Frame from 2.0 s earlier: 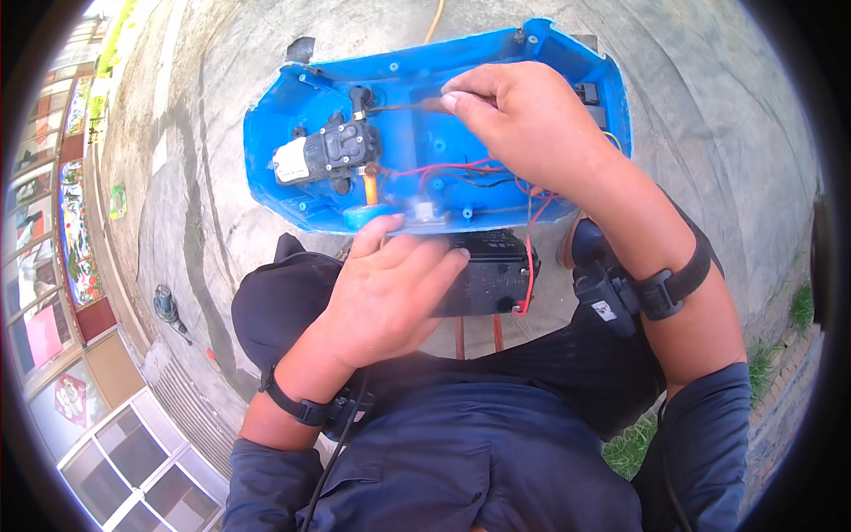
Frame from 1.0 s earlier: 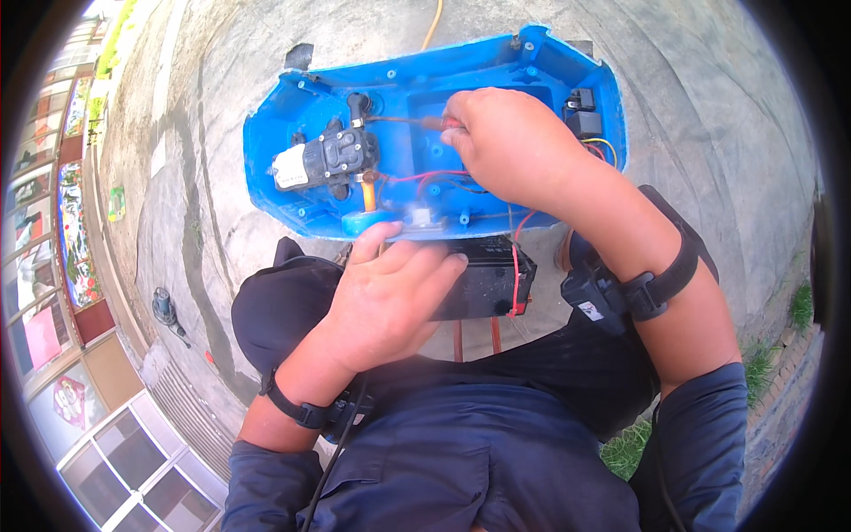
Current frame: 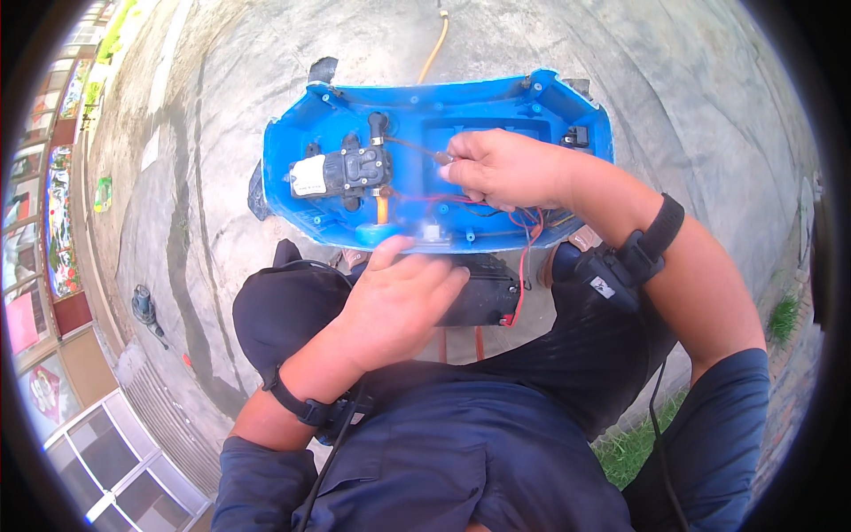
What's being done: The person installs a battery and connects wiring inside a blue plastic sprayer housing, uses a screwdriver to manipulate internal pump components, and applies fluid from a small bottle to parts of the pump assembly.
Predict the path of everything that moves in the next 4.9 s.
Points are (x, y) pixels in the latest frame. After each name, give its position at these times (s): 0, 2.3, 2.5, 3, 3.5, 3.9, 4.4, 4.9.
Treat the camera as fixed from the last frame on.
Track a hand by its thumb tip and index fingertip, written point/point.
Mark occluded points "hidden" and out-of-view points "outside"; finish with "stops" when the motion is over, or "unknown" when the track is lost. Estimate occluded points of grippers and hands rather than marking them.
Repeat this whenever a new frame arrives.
right hand: (438, 174)/(461, 183) (469, 166)/(472, 156) (465, 167)/(469, 158) (469, 161)/(465, 179) (471, 163)/(465, 180) (470, 162)/(464, 177) (465, 164)/(457, 178) (461, 178)/(466, 174)

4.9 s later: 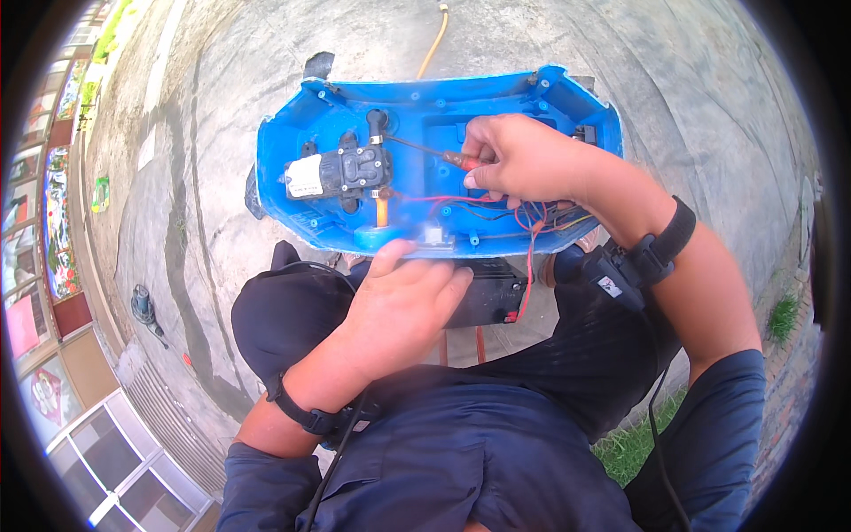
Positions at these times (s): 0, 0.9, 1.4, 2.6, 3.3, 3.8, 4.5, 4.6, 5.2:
red-handled screwdriver: (452, 157) (450, 144) (450, 148) (449, 136) (458, 147) (475, 149) (475, 144) (477, 142) (469, 139)
black rectangular battery: (467, 291) (467, 293) (468, 293) (472, 290) (482, 294) (487, 297) stops
left hand: (436, 325)/(464, 276) (436, 326)/(464, 277) (436, 324)/(465, 276) (442, 319)/(467, 271) (450, 303)/(471, 274) (463, 300)/(466, 290) stops
right hand: (464, 178)/(468, 174) (459, 152)/(467, 166) (455, 153)/(465, 165) (464, 152)/(457, 139) (460, 165)/(469, 178) (477, 136)/(477, 167) (481, 152)/(476, 150) (485, 152)/(481, 148) (473, 140)/(474, 148)

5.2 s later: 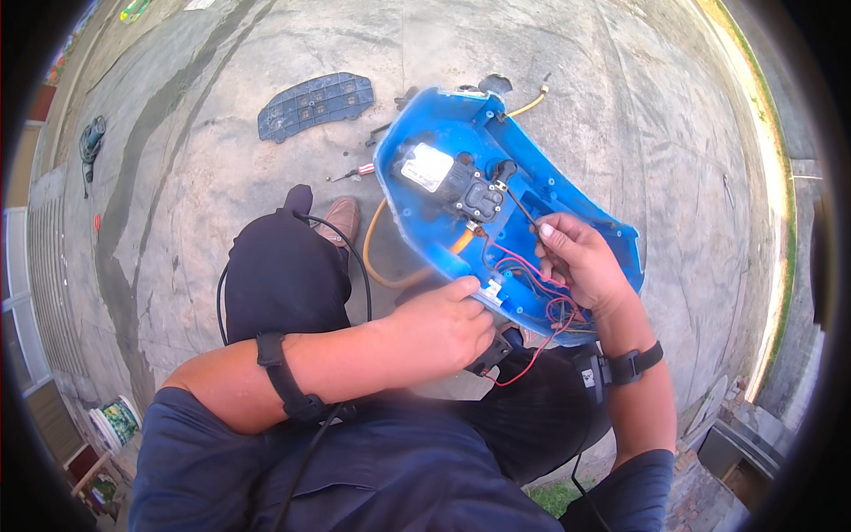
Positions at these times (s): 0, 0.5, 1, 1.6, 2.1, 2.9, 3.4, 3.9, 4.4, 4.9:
red-handled screwdriver: (537, 227) (538, 230) (533, 226) (534, 225) (535, 227) (561, 255) (585, 258) (594, 247) (594, 237) (601, 236)
black rectangular battery: (485, 351) (487, 350) (485, 349) (486, 348) (484, 350) (482, 347) (483, 344) (463, 371) (454, 361) (471, 297)
blue plastic sprayer housing: (505, 218) (506, 218) (504, 217) (507, 216) (505, 218) (505, 220) (515, 218) (520, 223) (536, 241) (562, 262)
left hand: (464, 346)/(469, 338) (463, 345)/(469, 338) (463, 345)/(468, 338) (465, 342)/(470, 335) (463, 344)/(468, 337) (457, 343)/(467, 330) (467, 326)/(475, 321) (439, 356)/(461, 351) (425, 356)/(460, 342) (441, 309)/(464, 278)
right hand: (542, 231)/(534, 236) (531, 234)/(535, 227) (533, 228)/(527, 235) (536, 228)/(532, 227) (530, 233)/(537, 223) (577, 273)/(582, 246) (595, 277)/(597, 260) (599, 262)/(603, 248) (597, 252)/(602, 240) (603, 248)/(609, 239)

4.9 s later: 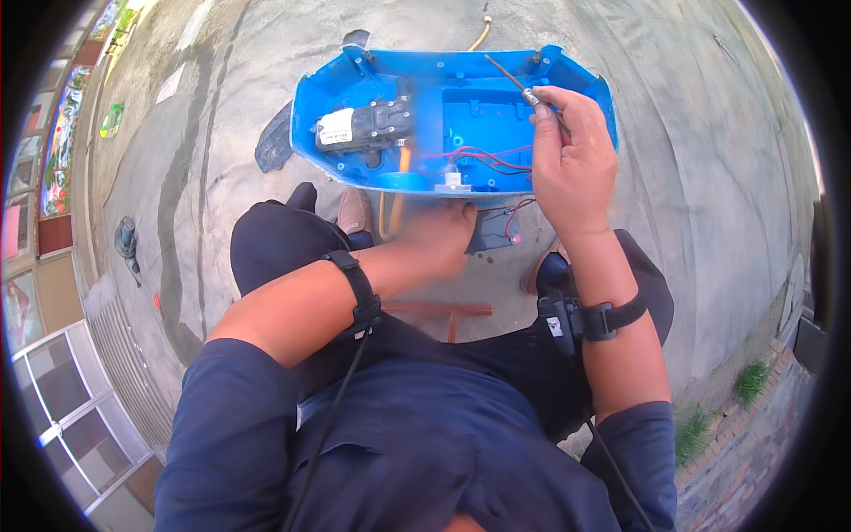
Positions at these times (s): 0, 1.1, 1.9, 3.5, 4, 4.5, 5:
red-handled screwdriver: (531, 97) (566, 82) (597, 84) (587, 83) (581, 81) stops
black rectangular battery: (479, 229) (468, 222) (515, 84) (518, 114) (529, 119) (522, 121) (518, 120)
left hand: (453, 249)/(465, 213) (405, 260)/(458, 163) (473, 109)/(490, 40) (506, 135)/(519, 79) (507, 134)/(509, 96) (503, 146)/(509, 95) (501, 137)/(509, 83)
right hand: (542, 109)/(539, 96) (585, 96)/(581, 76) (612, 107)/(618, 81) (604, 108)/(614, 82) (597, 107)/(607, 79) (598, 104)/(607, 76) (593, 104)/(600, 78)

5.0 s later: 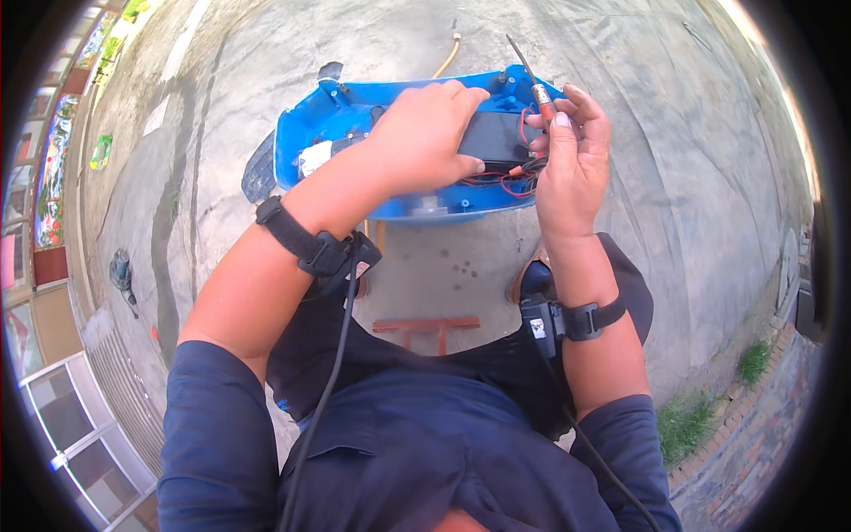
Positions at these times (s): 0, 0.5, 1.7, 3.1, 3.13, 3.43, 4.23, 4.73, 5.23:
red-handled screwdriver: (540, 93) (526, 105) (369, 136) (418, 166) (418, 166) (419, 169) (401, 188) (333, 143) (329, 137)
blue plastic sprayer housing: (425, 152) (421, 146) (400, 144) (423, 135) (423, 135) (407, 140) (407, 140) (407, 140) (415, 137)
left hand: (472, 156)/(477, 103) (301, 122)/(288, 98) (303, 121)/(300, 100) (301, 115)/(294, 97) (300, 115)/(293, 97) (286, 110)/(290, 81) (402, 151)/(405, 127) (305, 116)/(310, 108) (301, 112)/(308, 109)
right hand: (558, 115)/(563, 88) (547, 118)/(553, 98) (372, 132)/(358, 73) (417, 97)/(411, 95) (417, 98)/(410, 96) (431, 96)/(412, 91) (399, 119)/(401, 115) (416, 175)/(411, 161) (404, 207)/(412, 154)

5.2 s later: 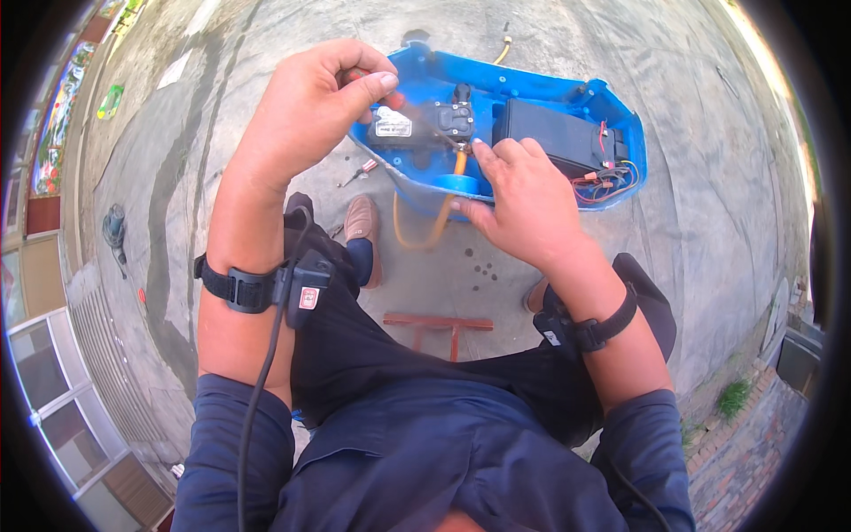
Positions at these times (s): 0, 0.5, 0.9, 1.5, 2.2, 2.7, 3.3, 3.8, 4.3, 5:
left hand: (390, 80)/(394, 79) (397, 80)/(399, 77) (390, 95)/(397, 79) (396, 104)/(411, 89) (417, 93)/(425, 77) (419, 88)/(413, 79) (415, 99)/(427, 64) (403, 103)/(411, 86) (392, 114)/(399, 104) (399, 118)/(400, 112)

